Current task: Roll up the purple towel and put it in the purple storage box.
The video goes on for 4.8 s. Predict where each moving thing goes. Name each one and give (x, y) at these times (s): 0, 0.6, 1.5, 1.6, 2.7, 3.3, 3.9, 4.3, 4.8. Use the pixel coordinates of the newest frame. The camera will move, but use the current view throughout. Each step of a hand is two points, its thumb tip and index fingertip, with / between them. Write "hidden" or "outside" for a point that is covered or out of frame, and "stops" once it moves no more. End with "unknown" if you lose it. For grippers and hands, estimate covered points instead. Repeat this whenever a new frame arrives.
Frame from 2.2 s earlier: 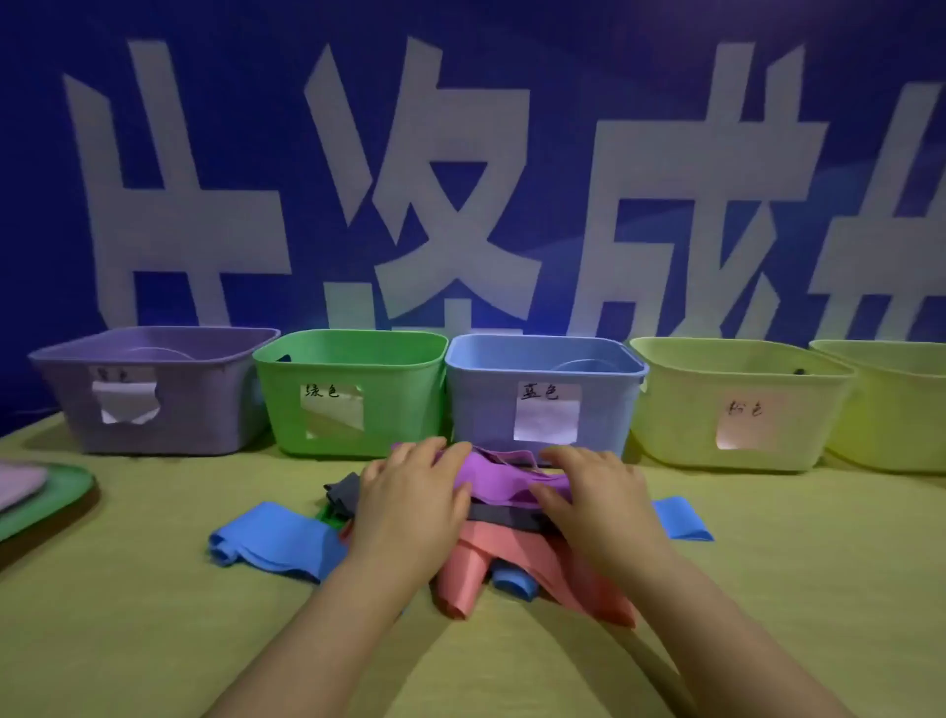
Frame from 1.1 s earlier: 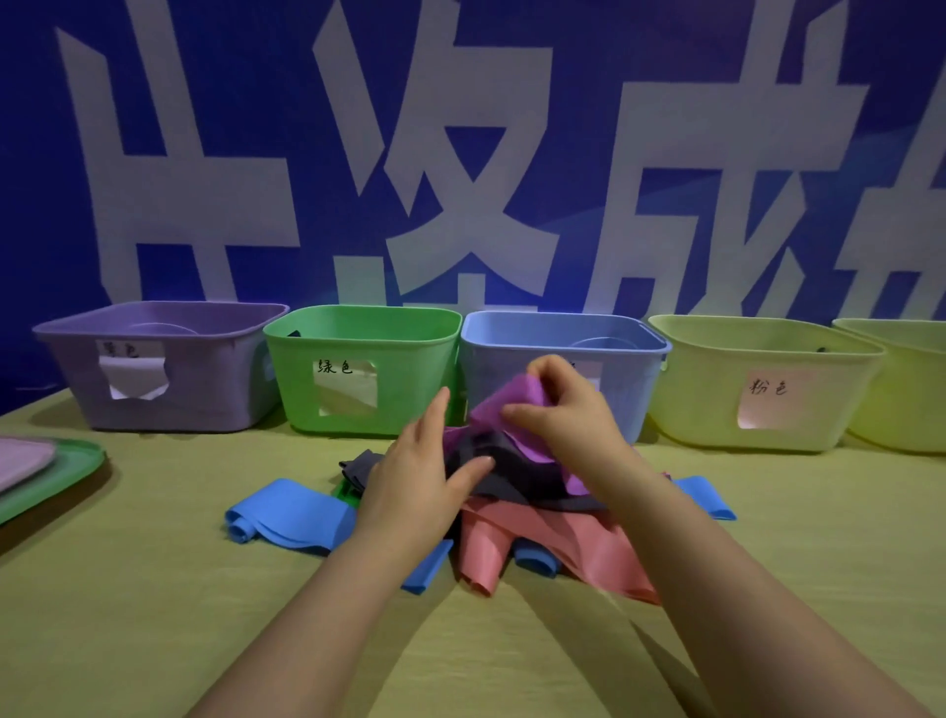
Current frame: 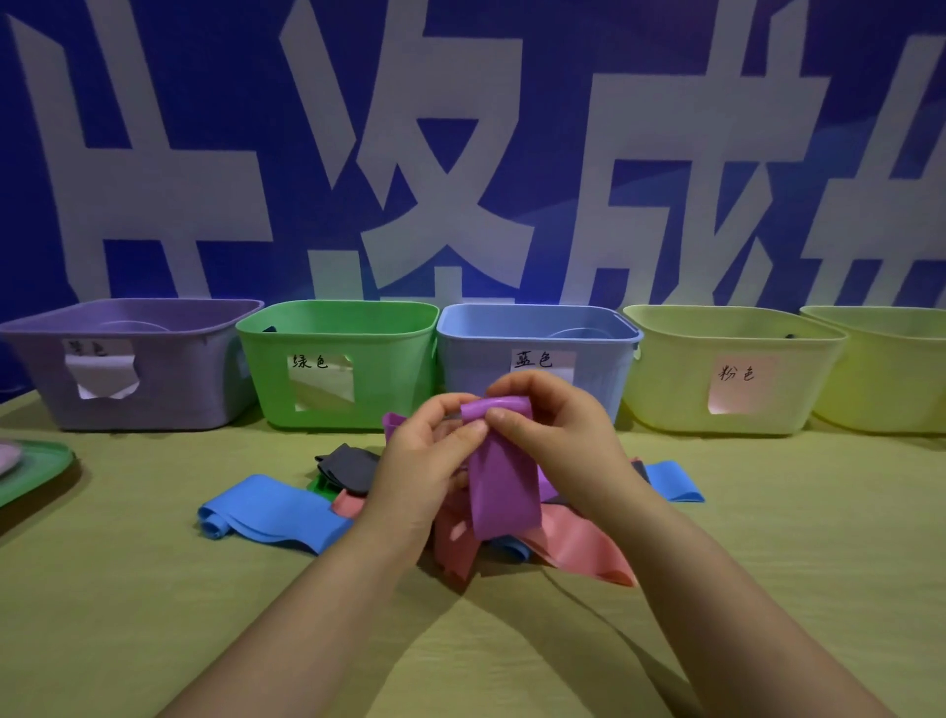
purple towel: (503, 471) (513, 495) (506, 503) (506, 503) (517, 500) (516, 508) (523, 487) (522, 481) (521, 475)
left hand: (486, 419)/(492, 403) (514, 445)/(526, 423) (495, 439)/(505, 443) (494, 437)/(504, 442) (514, 443)/(516, 435) (507, 449)/(517, 453) (527, 461)/(519, 442) (521, 439)/(510, 454) (528, 446)/(525, 441)
right hand: (481, 411)/(484, 397) (521, 440)/(515, 432) (515, 457)/(509, 450) (509, 464)/(509, 450) (521, 440)/(517, 442) (509, 461)/(515, 459) (529, 446)/(520, 444) (513, 453)/(525, 438) (510, 453)/(522, 440)

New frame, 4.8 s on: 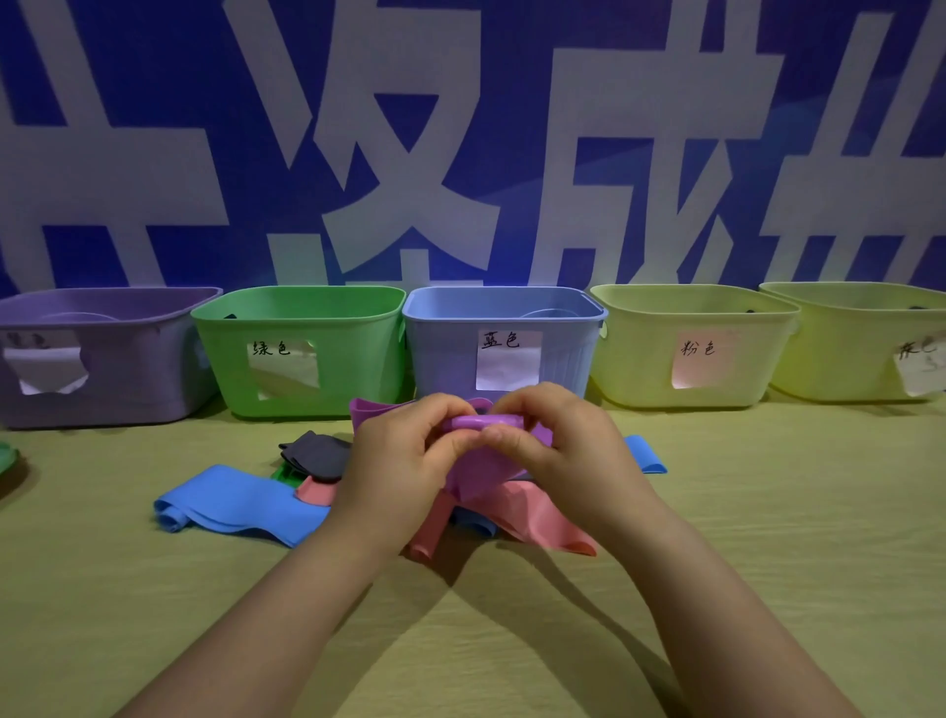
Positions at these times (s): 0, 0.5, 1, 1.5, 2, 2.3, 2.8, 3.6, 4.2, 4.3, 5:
left hand: (489, 423)/(486, 418) (482, 423)/(482, 414) (491, 424)/(485, 403) (475, 415)/(475, 394) (478, 418)/(475, 396) (471, 418)/(468, 400) (479, 420)/(474, 398) (484, 420)/(470, 412) (476, 423)/(471, 412) (479, 415)/(474, 413) (494, 420)/(479, 402)
right hand: (471, 430)/(482, 417) (484, 408)/(495, 429) (484, 415)/(481, 410) (472, 423)/(473, 383) (487, 410)/(478, 397) (478, 427)/(473, 392) (487, 423)/(482, 386) (482, 411)/(468, 402) (477, 416)/(477, 391) (475, 427)/(475, 385) (477, 414)/(483, 402)

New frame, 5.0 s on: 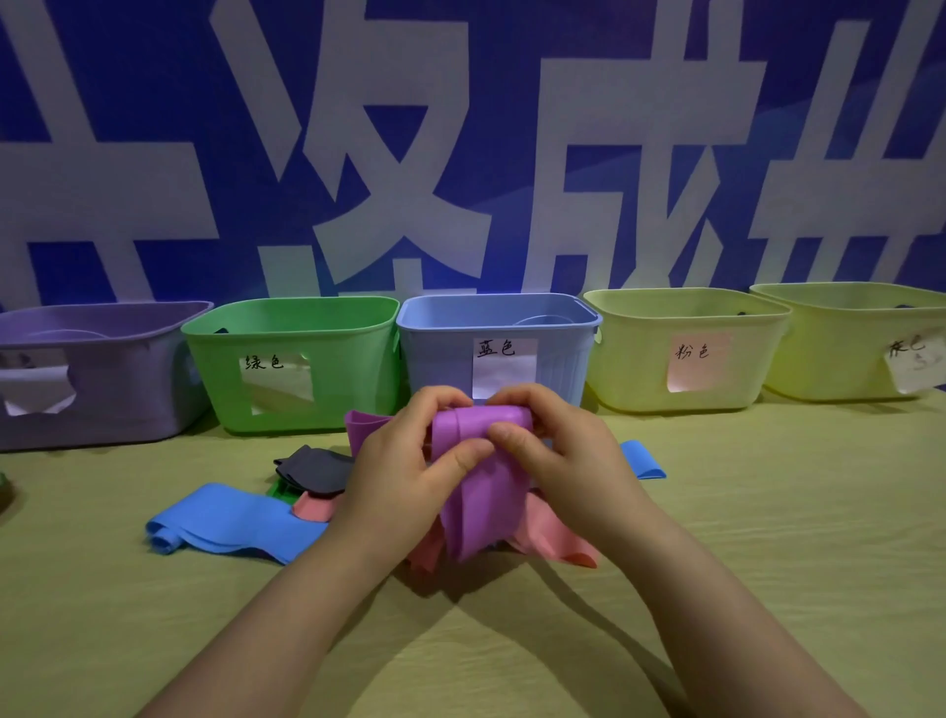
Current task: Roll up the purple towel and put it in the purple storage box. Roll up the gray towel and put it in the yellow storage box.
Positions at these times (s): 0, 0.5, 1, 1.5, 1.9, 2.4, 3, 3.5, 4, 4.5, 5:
purple towel: (483, 474) (476, 460) (473, 444) (482, 424) (477, 434) (455, 425) (18, 395) outside (92, 299) hidden hidden
left hand: (492, 431)/(477, 413) (480, 420)/(473, 417) (483, 445)/(472, 421) (492, 433)/(477, 419) (502, 447)/(487, 417) (471, 437)/(462, 398) (40, 419)/(27, 366) outside (84, 297)/(78, 282) (81, 272)/(118, 279) (375, 369)/(393, 366)
right hand: (475, 425)/(481, 413) (477, 435)/(474, 405) (471, 440)/(471, 414) (473, 429)/(476, 386) (482, 424)/(480, 424) (456, 424)/(455, 402) (18, 406)/(10, 374) outside (106, 302)/(97, 288) (126, 292)/(120, 278) (406, 393)/(385, 370)

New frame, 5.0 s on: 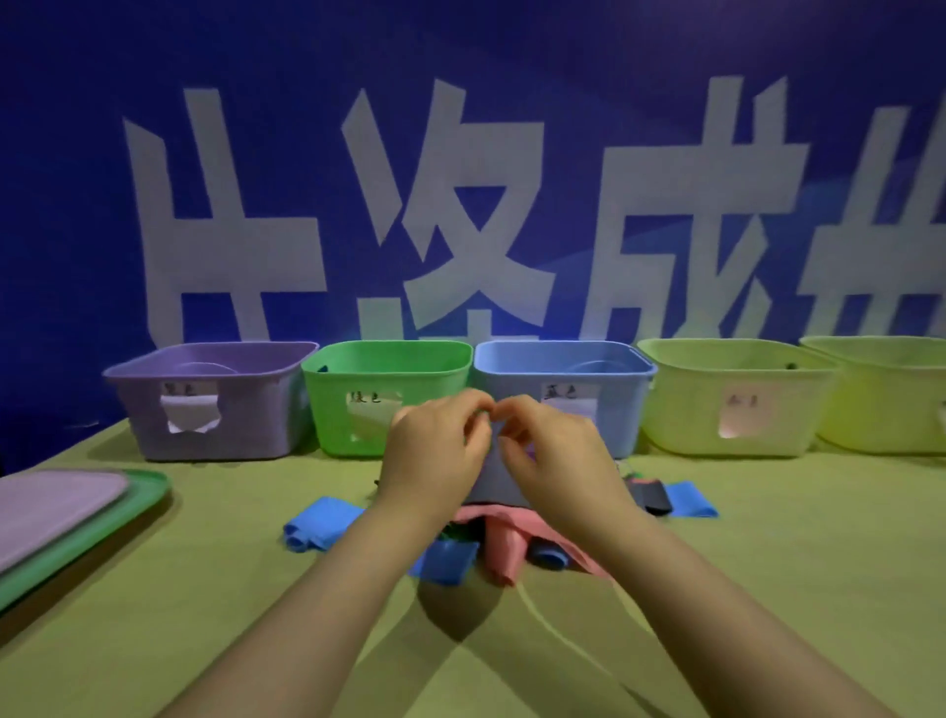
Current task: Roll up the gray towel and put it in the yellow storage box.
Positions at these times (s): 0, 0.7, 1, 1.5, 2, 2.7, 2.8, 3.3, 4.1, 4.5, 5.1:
gray towel: (495, 481) (596, 489) (601, 490) (611, 485) (591, 472) (595, 476) (599, 474) (594, 481) (588, 483) (594, 486) (596, 473)
left hand: (485, 412)/(493, 409) (580, 493)/(578, 443) (585, 494)/(578, 446) (634, 509)/(606, 466) (573, 463)/(588, 424) (592, 459)/(605, 448) (592, 460)/(608, 448) (575, 463)/(578, 461) (605, 477)/(597, 469) (591, 476)/(595, 470) (597, 472)/(593, 456)
right hand: (504, 432)/(486, 412) (630, 484)/(612, 461) (627, 495)/(622, 463) (610, 468)/(611, 445) (587, 472)/(602, 447) (589, 468)/(594, 458) (598, 462)/(604, 454) (578, 472)/(581, 466) (593, 463)/(580, 476) (585, 469)/(578, 463) (596, 468)/(586, 465)

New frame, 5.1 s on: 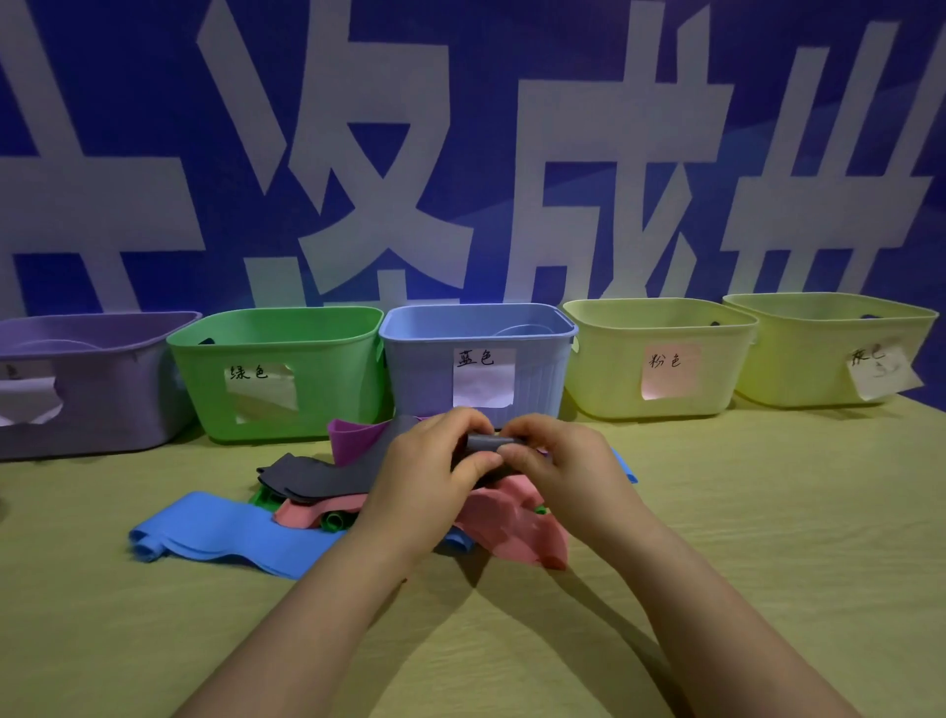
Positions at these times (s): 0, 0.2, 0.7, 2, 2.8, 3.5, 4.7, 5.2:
gray towel: (491, 447) (486, 443) (486, 439) (476, 479) (474, 484) (465, 495) (469, 482) (477, 483)
left hand: (497, 445)/(494, 427) (496, 444)/(496, 429) (496, 434)/(488, 416) (497, 421)/(487, 409) (492, 414)/(462, 427) (485, 410)/(464, 398) (502, 415)/(481, 403) (504, 417)/(478, 403)
right hand: (497, 440)/(488, 438) (496, 437)/(481, 439) (498, 430)/(489, 430) (512, 400)/(506, 441) (500, 412)/(480, 394) (467, 479)/(478, 375) (493, 412)/(491, 436) (488, 422)/(487, 412)

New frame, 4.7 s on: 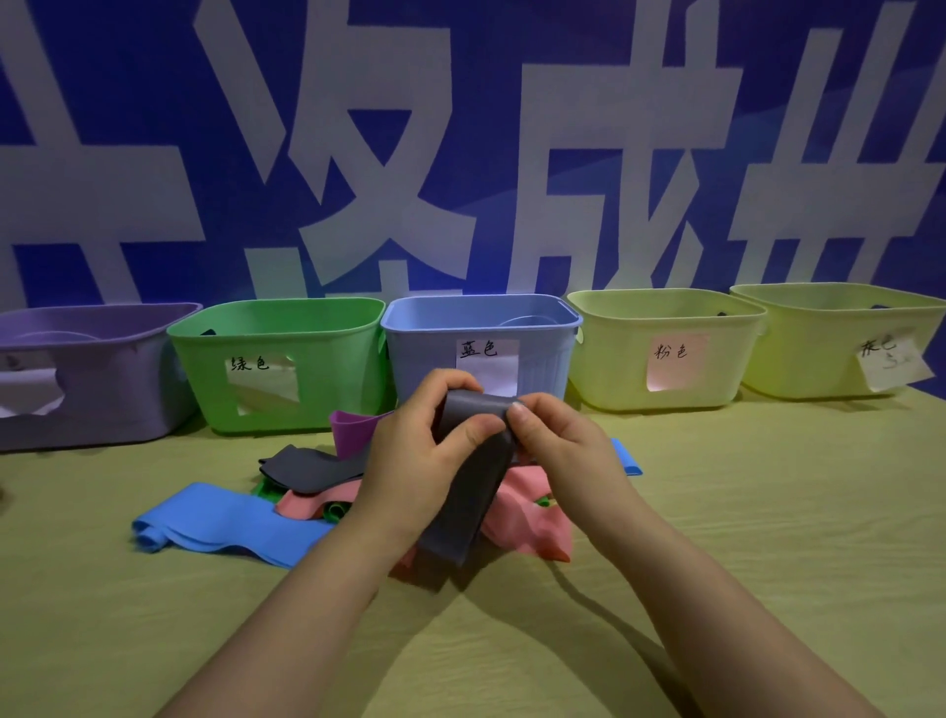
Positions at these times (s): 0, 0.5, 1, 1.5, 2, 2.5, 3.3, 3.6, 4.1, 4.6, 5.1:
gray towel: (473, 474) (481, 474) (485, 465) (493, 437) (472, 434) (499, 427) (867, 349) (869, 308) (831, 288) hidden hidden
left hand: (506, 406)/(485, 393) (508, 408)/(482, 393) (508, 401)/(486, 399) (519, 431)/(488, 409) (491, 396)/(461, 420) (540, 409)/(487, 410) (892, 367)/(871, 337) (867, 316)/(867, 295) (825, 285)/(820, 272) (862, 246)/(858, 223) (630, 334)/(625, 321)
right hand: (497, 403)/(495, 427) (492, 413)/(491, 402) (504, 394)/(493, 426) (508, 385)/(498, 434) (485, 416)/(480, 407) (528, 383)/(502, 430) (883, 357)/(873, 320) (893, 312)/(881, 283) (846, 285)/(834, 265) (874, 223)/(847, 234) (633, 322)/(619, 343)

